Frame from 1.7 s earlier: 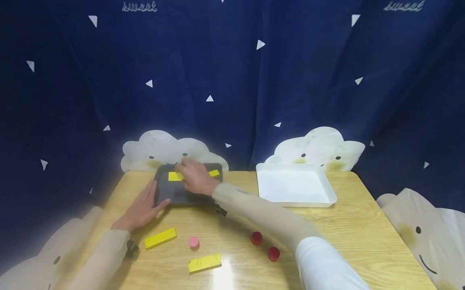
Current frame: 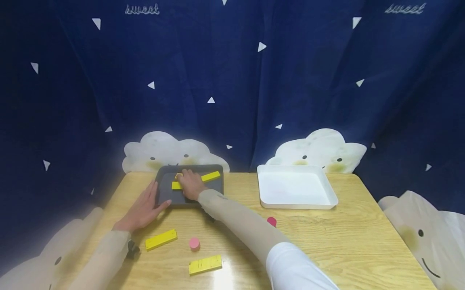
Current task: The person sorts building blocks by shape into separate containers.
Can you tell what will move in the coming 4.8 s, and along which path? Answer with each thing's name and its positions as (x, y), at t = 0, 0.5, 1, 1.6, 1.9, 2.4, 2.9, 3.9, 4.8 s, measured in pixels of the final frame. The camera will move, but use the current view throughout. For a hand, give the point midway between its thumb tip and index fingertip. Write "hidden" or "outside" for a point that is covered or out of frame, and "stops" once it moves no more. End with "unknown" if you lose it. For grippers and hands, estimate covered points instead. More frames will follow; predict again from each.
right hand: (184, 182) (184, 183) (183, 183) (180, 184) (181, 186) (187, 196) (198, 208) (205, 242) (200, 262)

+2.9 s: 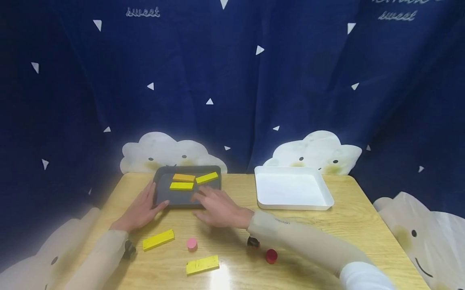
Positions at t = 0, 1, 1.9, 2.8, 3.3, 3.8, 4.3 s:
right hand: (196, 208) (203, 242) (198, 262) (198, 268) (199, 267) (205, 266) (210, 265)

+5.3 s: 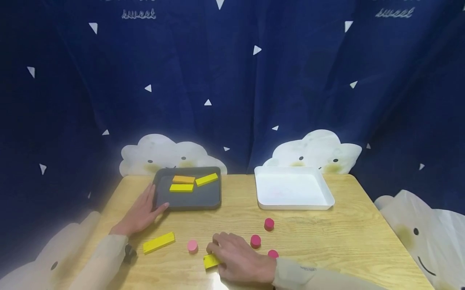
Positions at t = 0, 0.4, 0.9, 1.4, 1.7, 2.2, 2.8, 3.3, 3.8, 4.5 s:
yellow rectangular block: (217, 259) (218, 248) (216, 224) (210, 202) (206, 191) (204, 182) (204, 183) (204, 187) stops
right hand: (216, 259) (219, 248) (217, 222) (211, 201) (206, 191) (206, 181) stops

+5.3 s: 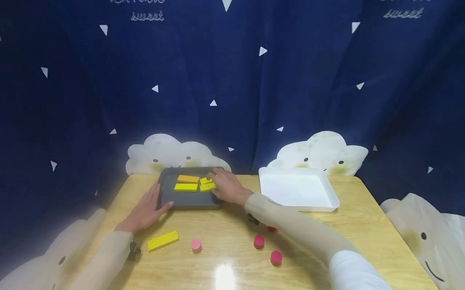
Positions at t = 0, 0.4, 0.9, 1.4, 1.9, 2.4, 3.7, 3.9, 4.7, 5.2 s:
right hand: (212, 184) (212, 190) (208, 198) (195, 210) (178, 223) (172, 232) (169, 239) (169, 238) (170, 241) (171, 245)

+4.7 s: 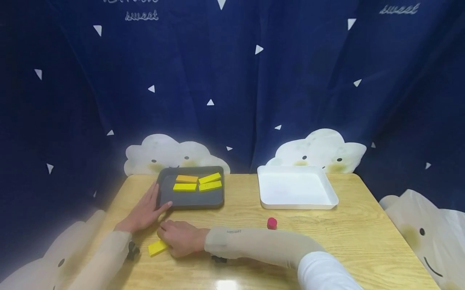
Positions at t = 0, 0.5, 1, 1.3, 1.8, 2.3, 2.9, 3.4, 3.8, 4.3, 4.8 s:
yellow rectangular block: (162, 246) (163, 251) (163, 255) (163, 258) (162, 256) (167, 245) (177, 219) (184, 198) (187, 190) (191, 192) (193, 194)
right hand: (169, 241) (171, 246) (171, 250) (171, 252) (172, 250) (178, 240) (186, 216) (192, 197) (194, 189) (197, 190) (199, 192)

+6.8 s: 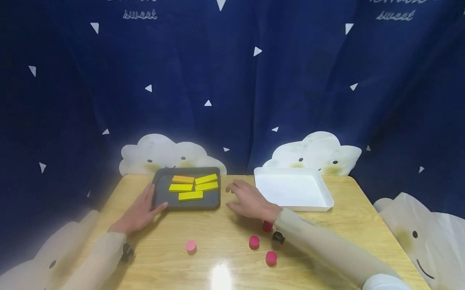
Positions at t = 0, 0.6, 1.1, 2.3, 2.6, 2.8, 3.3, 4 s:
right hand: (229, 197) (256, 200) (281, 198) (321, 192) stops

